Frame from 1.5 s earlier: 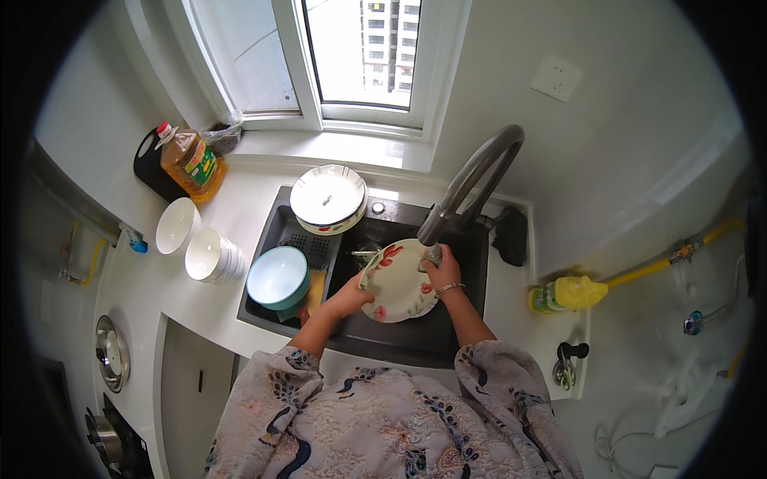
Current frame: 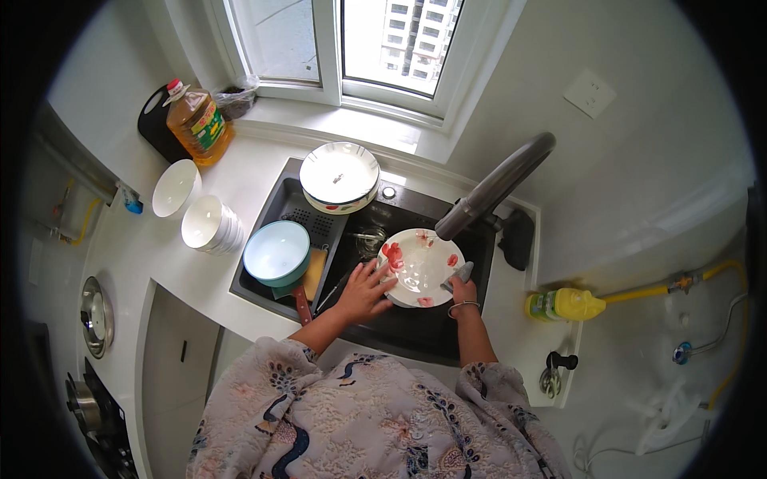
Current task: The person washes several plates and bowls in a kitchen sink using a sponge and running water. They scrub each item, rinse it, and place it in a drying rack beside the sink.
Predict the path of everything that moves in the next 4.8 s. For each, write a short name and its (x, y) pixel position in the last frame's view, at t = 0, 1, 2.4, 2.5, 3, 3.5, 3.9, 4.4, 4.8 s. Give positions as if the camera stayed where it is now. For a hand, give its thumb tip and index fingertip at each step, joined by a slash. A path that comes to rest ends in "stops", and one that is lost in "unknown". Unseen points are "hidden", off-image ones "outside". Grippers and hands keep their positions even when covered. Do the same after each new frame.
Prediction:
cream plate with red flowers: (421, 267) (410, 261) (410, 255) (407, 257) (395, 249) (416, 278) (413, 263) (405, 258) (408, 253)
grey dish sponge cloth: (460, 275) (453, 245) (455, 250) (442, 249) (444, 259) (464, 260) (460, 237) (433, 246) (441, 253)
left hand: (385, 297)/(395, 281) (385, 252)/(390, 254) (374, 251)/(384, 249) (377, 253)/(385, 251) (355, 257)/(369, 251) (369, 262)/(381, 257) (378, 248)/(387, 248) (377, 248)/(385, 248) (367, 247)/(376, 246)
right hand: (450, 277)/(451, 273) (439, 244)/(458, 228) (449, 247)/(455, 240) (433, 246)/(439, 234) (434, 266)/(445, 251) (457, 262)/(451, 252) (453, 238)/(461, 227) (428, 262)/(432, 244) (428, 279)/(437, 257)

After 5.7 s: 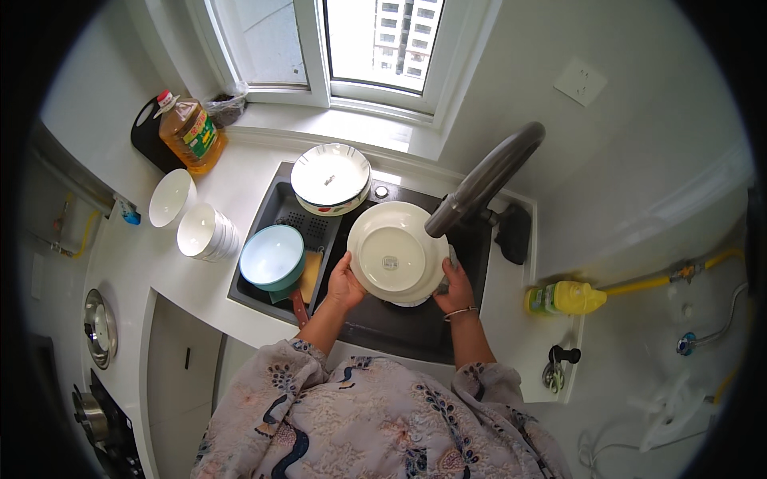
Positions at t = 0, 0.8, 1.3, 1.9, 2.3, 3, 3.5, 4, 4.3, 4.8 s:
cream plate with red flowers: (398, 251) (389, 253) (397, 253) (420, 240) (427, 254) (402, 239) (409, 262) (404, 260) (394, 264) (403, 253)
grey dish sponge cloth: (452, 260) (412, 224) (442, 239) (460, 274) (464, 291) (444, 272) (444, 295) (410, 295) (385, 296) hidden
left hand: (350, 254)/(365, 247) (367, 253)/(373, 252) (359, 250)/(368, 249) (378, 242)/(391, 239) (388, 252)/(397, 248) (360, 245)/(373, 241) (372, 258)/(382, 255) (376, 257)/(388, 264) (371, 271)/(375, 268) (378, 270)/(381, 258)
right hand: (447, 258)/(440, 248) (408, 247)/(409, 231) (439, 244)/(448, 227) (465, 249)/(456, 238) (471, 266)/(461, 258) (444, 246)/(436, 235) (446, 270)/(438, 263) (418, 277)/(420, 262) (391, 317)/(386, 298) (429, 267)/(428, 259)

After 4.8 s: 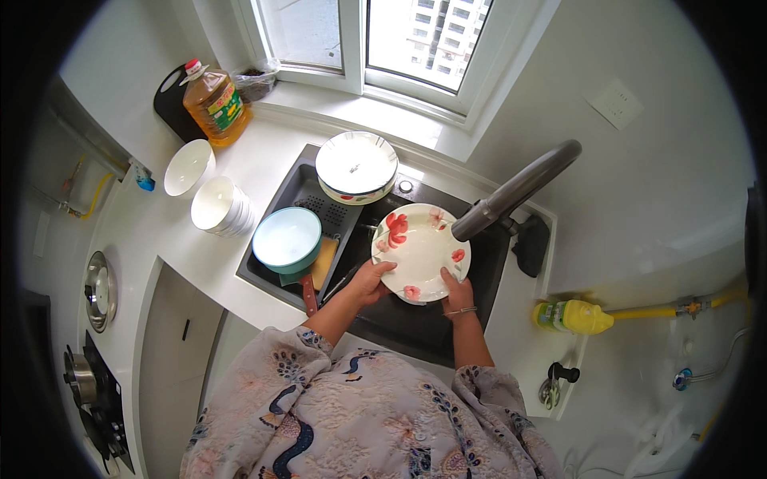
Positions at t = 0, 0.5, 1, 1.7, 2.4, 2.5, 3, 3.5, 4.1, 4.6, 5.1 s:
cream plate with red flowers: (421, 251) (422, 247) (415, 244) (402, 254) (362, 180) (362, 175) (354, 164) (352, 163) (354, 162) (330, 158) (309, 162)
grey dish sponge cloth: hidden hidden hidden (417, 302) (415, 288) (416, 288) (429, 305) (428, 304) (390, 230) (382, 227) (377, 217)
white plate with striped rim: (356, 163) (356, 163) (356, 163) (356, 163) hidden hidden hidden hidden hidden (375, 170) (368, 164)
left hand: (393, 266)/(397, 254) (396, 276)/(396, 265) (380, 266)/(382, 267) (386, 282)/(376, 253) (342, 206)/(340, 198) (341, 200)/(338, 193) (339, 183)/(337, 180) (338, 181)/(337, 182) (335, 185)/(335, 181) (311, 182)/(311, 179) (294, 187)/(294, 184)
right hand: (444, 269)/(444, 260) (444, 267)/(448, 258) (440, 261)/(441, 252) (422, 277)/(420, 266) (423, 278)/(420, 274) (424, 279)/(421, 275) (436, 295)/(431, 294) (435, 294)/(431, 292) (399, 220)/(400, 211) (376, 187)/(393, 198) (382, 192)/(394, 200)

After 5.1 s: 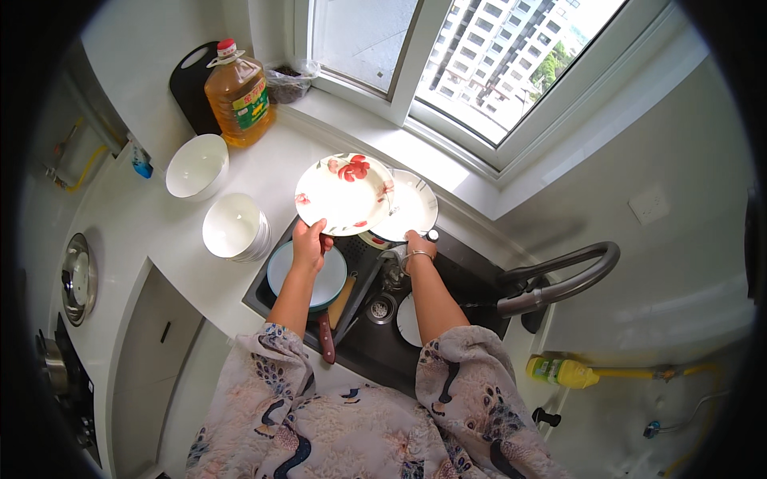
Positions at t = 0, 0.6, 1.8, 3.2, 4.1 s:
cream plate with red flowers: (344, 194) (340, 186) (376, 209) hidden hidden
grey dish sponge cloth: (397, 259) (404, 265) (424, 280) (407, 265) (424, 330)
white plate with striped rim: (401, 206) (409, 213) (438, 223) (398, 204) (396, 205)
left hand: (324, 219)/(323, 214) (317, 212)/(316, 209) (355, 227)/(351, 212) (353, 231)/(349, 209) (383, 262)/(367, 234)
right hand: (407, 235)/(415, 243) (418, 241)/(421, 244) (441, 256)/(438, 254) (418, 223)/(422, 234) (428, 313)/(426, 317)

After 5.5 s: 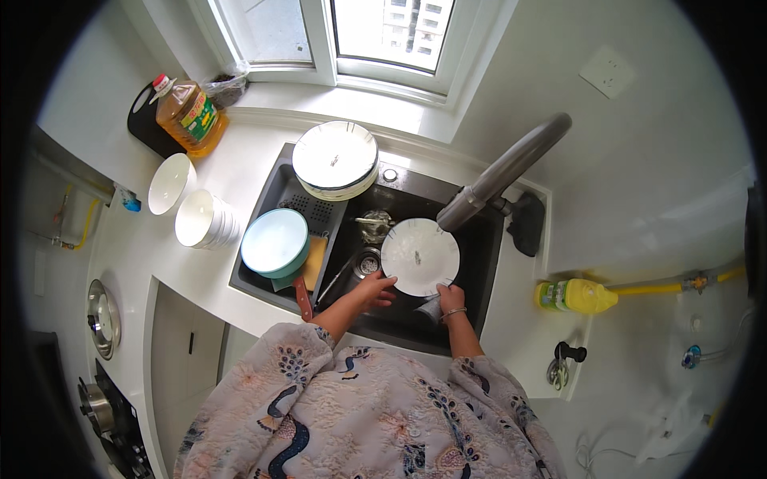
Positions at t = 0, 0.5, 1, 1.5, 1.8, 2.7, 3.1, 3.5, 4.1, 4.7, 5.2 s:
grey dish sponge cloth: (431, 308) (440, 268) (432, 236) (454, 245) (452, 248) (447, 257) (455, 250) (457, 261) (442, 247) (456, 252) (444, 234)
white plate with striped rim: (419, 256) (401, 242) (410, 265) (416, 269) (427, 272) (416, 247) (415, 240) (419, 250) (403, 254) (415, 251) (403, 248)
left hand: (394, 281)/(391, 277) (378, 266)/(378, 250) (385, 284)/(388, 275) (391, 286)/(395, 279) (393, 286)/(399, 279) (387, 270)/(391, 259) (405, 265)/(414, 263) (393, 233)/(396, 232) (383, 235)/(382, 231) (393, 232)/(396, 230) (391, 227)/(388, 224)
right hand: (436, 285)/(437, 290) (430, 272)/(443, 259) (414, 259)/(415, 240) (449, 270)/(444, 254) (464, 235)/(467, 213) (449, 250)/(453, 243) (454, 248)/(460, 236) (456, 254)/(462, 244) (438, 243)/(439, 231) (451, 248)/(457, 238) (439, 231)/(442, 219)

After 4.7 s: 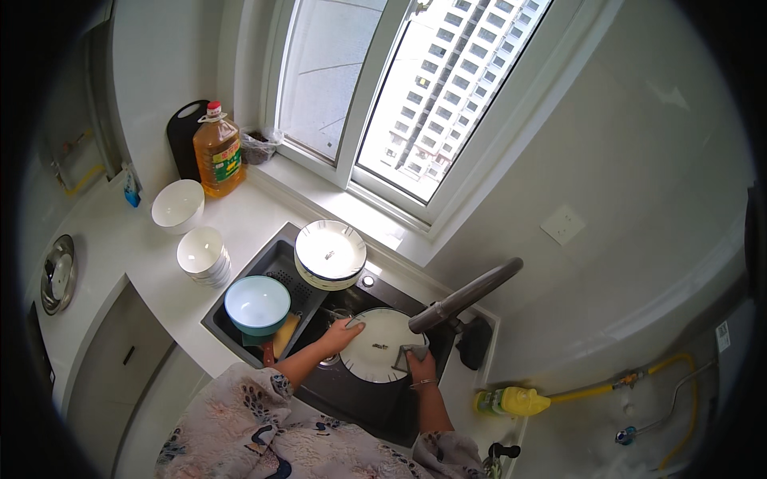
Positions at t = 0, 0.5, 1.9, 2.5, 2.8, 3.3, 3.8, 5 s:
grey dish sponge cloth: (410, 356) (404, 339) (412, 342) (399, 361) (400, 366) (421, 338) (387, 339) (403, 345)
white plate with striped rim: (381, 345) (373, 339) (389, 327) (378, 342) (376, 348) (385, 346) (377, 347) (377, 346)
left hand: (363, 327)/(365, 327) (365, 322)/(361, 319) (366, 310)/(364, 308) (348, 327)/(354, 323) (342, 349)/(357, 330) (370, 363)/(368, 353) (371, 345)/(368, 343) (350, 330)/(361, 328)
right hand: (407, 351)/(413, 345) (401, 335)/(405, 326) (410, 336)/(412, 328) (402, 355)/(398, 352) (400, 361)/(392, 359) (419, 338)/(410, 335) (386, 332)/(402, 317) (400, 338)/(419, 328)

